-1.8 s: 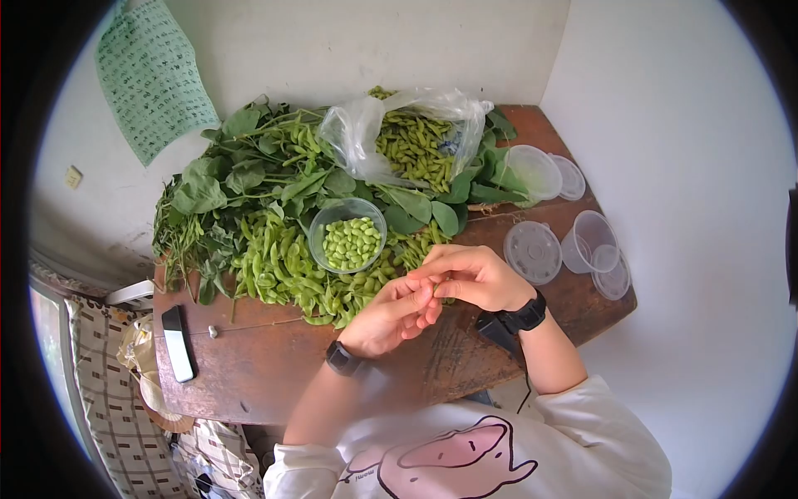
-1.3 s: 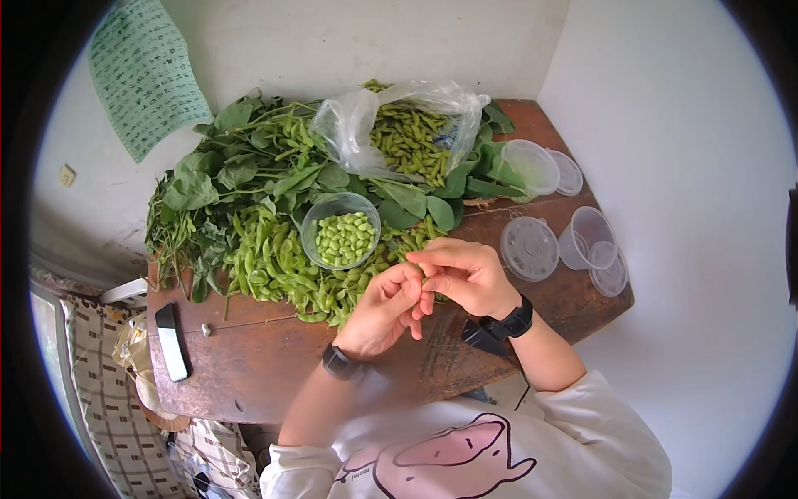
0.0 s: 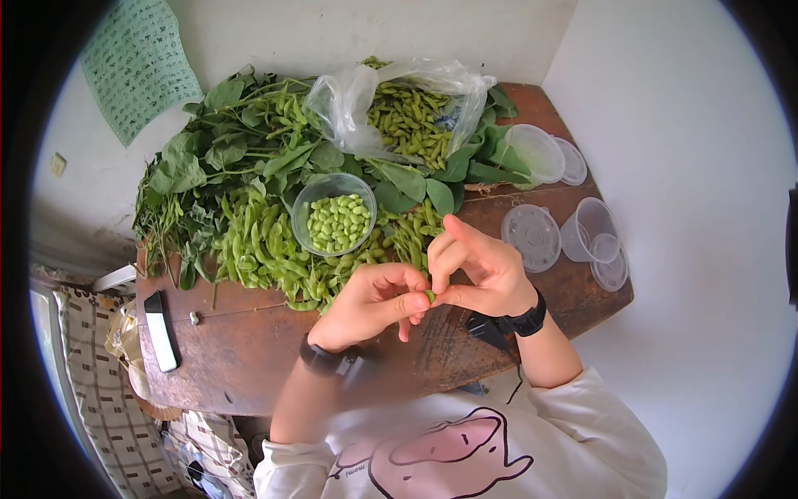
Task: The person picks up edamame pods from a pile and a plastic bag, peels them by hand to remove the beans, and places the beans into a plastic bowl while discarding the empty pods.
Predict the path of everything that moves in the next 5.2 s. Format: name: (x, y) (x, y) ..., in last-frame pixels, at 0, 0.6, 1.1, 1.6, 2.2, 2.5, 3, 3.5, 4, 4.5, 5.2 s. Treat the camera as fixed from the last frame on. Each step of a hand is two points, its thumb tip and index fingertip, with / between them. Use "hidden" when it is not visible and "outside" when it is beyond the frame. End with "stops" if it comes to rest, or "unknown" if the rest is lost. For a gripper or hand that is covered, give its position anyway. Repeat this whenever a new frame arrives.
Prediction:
small green edamame pod: (429, 297) (425, 296) (426, 300) (421, 301) (417, 278) (413, 276) (417, 266) (425, 245) (412, 258) (427, 265) hidden
left hand: (425, 297)/(426, 301) (422, 301)/(415, 292) (421, 305)/(419, 291) (420, 305)/(419, 296) (411, 280)/(406, 275) (399, 272)/(395, 269) (407, 270)/(397, 262) (411, 265)/(398, 252) (402, 256)/(393, 249) (418, 270)/(413, 262) (404, 254)/(403, 242)
right hand: (437, 304)/(437, 213) (432, 305)/(461, 210) (432, 302)/(446, 218) (426, 302)/(431, 232) (424, 288)/(434, 224) (425, 283)/(411, 241) (423, 266)/(408, 259) (433, 249)/(427, 237) (427, 251)/(405, 246) (439, 263)/(422, 257) (371, 147)/(368, 142)

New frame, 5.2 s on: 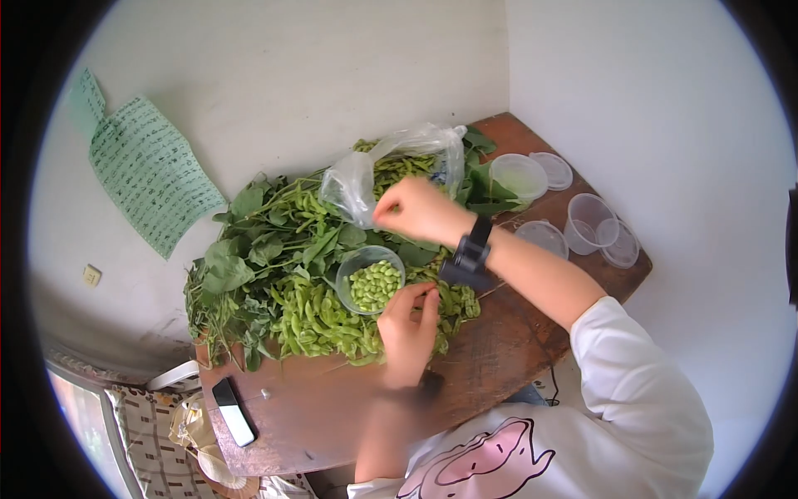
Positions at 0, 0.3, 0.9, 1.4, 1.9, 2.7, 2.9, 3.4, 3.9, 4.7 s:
green edamame pod: hidden hidden hidden hidden (405, 243) (433, 281) (435, 284) (436, 286) (434, 290) (432, 292)
right hand: (383, 220)/(379, 216) (411, 184)/(398, 189) (404, 196)/(408, 192) (402, 192)/(399, 186) (415, 243)/(405, 243) (442, 277)/(426, 266) (443, 281)/(429, 275) (445, 290)/(431, 279) (445, 292)/(432, 284) (440, 294)/(451, 266)

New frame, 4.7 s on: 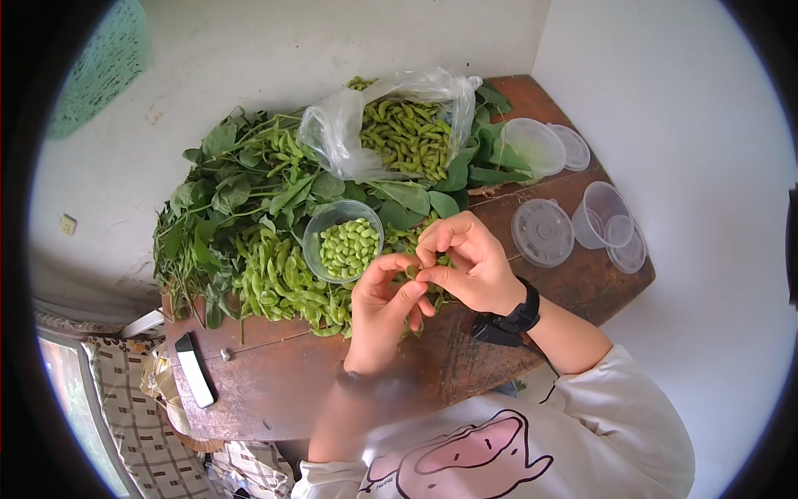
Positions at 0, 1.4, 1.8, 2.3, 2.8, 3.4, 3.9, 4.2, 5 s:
green edamame pod: (413, 272) (409, 280) (410, 284) (412, 285) (418, 296) (427, 309) (422, 304) (416, 291) (413, 284)
left hand: (422, 282)/(417, 267) (414, 286)/(411, 266) (410, 288)/(405, 268) (402, 289)/(409, 269) (411, 297)/(414, 281) (428, 311)/(424, 298) (428, 312)/(423, 295) (419, 299)/(415, 283) (416, 289)/(406, 272)
right hand: (423, 276)/(442, 245) (425, 292)/(428, 266) (423, 298)/(420, 263) (423, 283)/(422, 251) (425, 298)/(409, 247) (433, 321)/(393, 242) (430, 315)/(391, 231) (422, 302)/(403, 210) (425, 293)/(417, 191)

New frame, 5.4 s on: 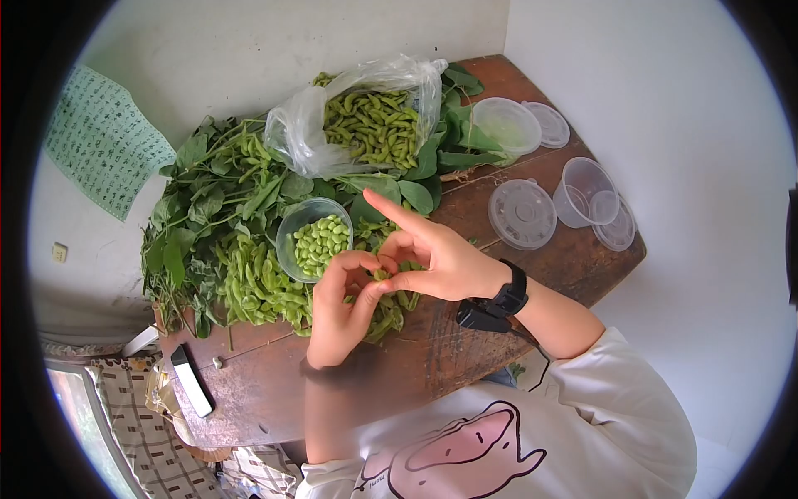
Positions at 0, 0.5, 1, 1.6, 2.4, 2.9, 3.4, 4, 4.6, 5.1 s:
green edamame pod: (380, 274) (376, 261) (373, 264) (363, 249) (376, 260) (377, 253) (350, 258) (388, 279) (373, 253) (382, 253)
left hand: (389, 284)/(376, 267) (375, 268)/(361, 256) (359, 269)/(348, 271) (356, 267)/(342, 252) (366, 267)/(350, 244) (369, 261)/(342, 246) (352, 261)/(331, 244) (383, 283)/(381, 274) (383, 269)/(368, 243) (370, 266)/(376, 253)
right hand: (387, 291)/(370, 193) (389, 266)/(383, 179) (397, 271)/(378, 250) (392, 249)/(388, 231) (390, 257)/(380, 251) (397, 253)/(389, 242) (364, 260)/(351, 242) (403, 279)/(393, 275) (393, 255)/(387, 245) (397, 246)/(387, 242)

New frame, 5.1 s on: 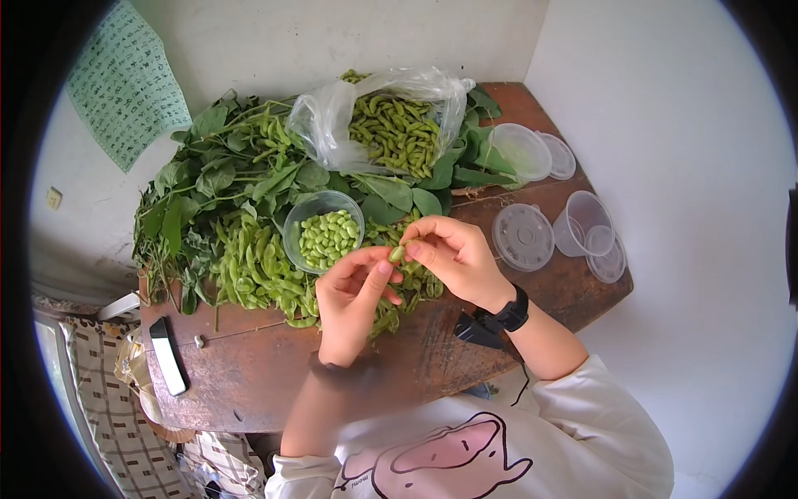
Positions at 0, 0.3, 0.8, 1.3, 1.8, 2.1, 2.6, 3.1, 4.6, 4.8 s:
green edamame pod: (397, 253) (393, 259) (394, 271) (396, 255) (392, 254) (392, 254) (390, 256) (393, 260) (399, 254) hidden
left hand: (384, 264)/(390, 252) (386, 264)/(388, 250) (389, 274)/(391, 262) (394, 270)/(388, 255) (383, 266)/(376, 259) (386, 266)/(381, 256) (385, 266)/(382, 244) (396, 271)/(392, 240) (396, 274)/(382, 240) (339, 254)/(320, 236)
right hand: (414, 248)/(403, 243) (409, 257)/(403, 246) (407, 267)/(396, 253) (408, 259)/(406, 246) (410, 259)/(412, 250) (403, 267)/(413, 260) (404, 264)/(402, 253) (408, 266)/(412, 259) (422, 248)/(423, 240) (437, 232)/(437, 228)

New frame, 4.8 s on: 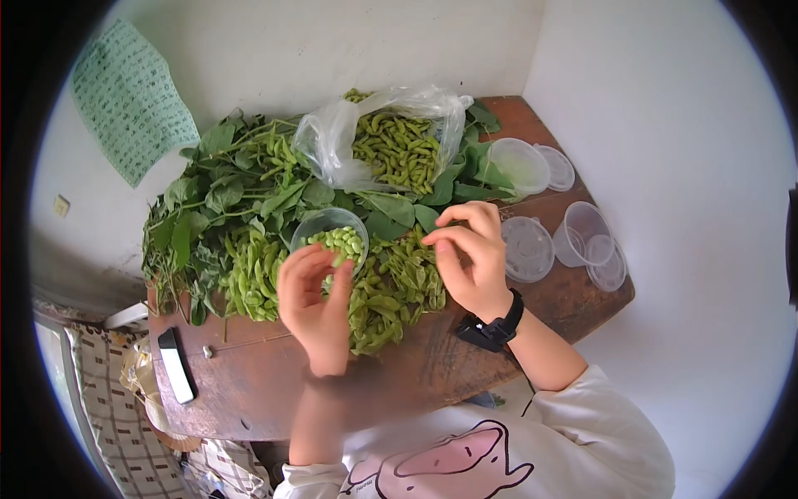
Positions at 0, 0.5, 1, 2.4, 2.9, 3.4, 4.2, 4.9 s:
long green edamame pod: hidden hidden hidden hidden (377, 256) (398, 275) (398, 282) (389, 276)
left hand: (344, 268)/(326, 252) (310, 257)/(311, 238) (284, 294)/(346, 300) (314, 280)/(362, 294) (368, 274)/(357, 248) (389, 288)/(385, 270) (385, 290)/(382, 278) (386, 284)/(380, 275)
right hand: (437, 246)/(436, 243) (423, 239)/(428, 234) (413, 120)/(414, 121) (416, 145)/(419, 143) (398, 249)/(393, 246) (414, 282)/(401, 265) (413, 286)/(412, 282) (400, 292)/(403, 279)

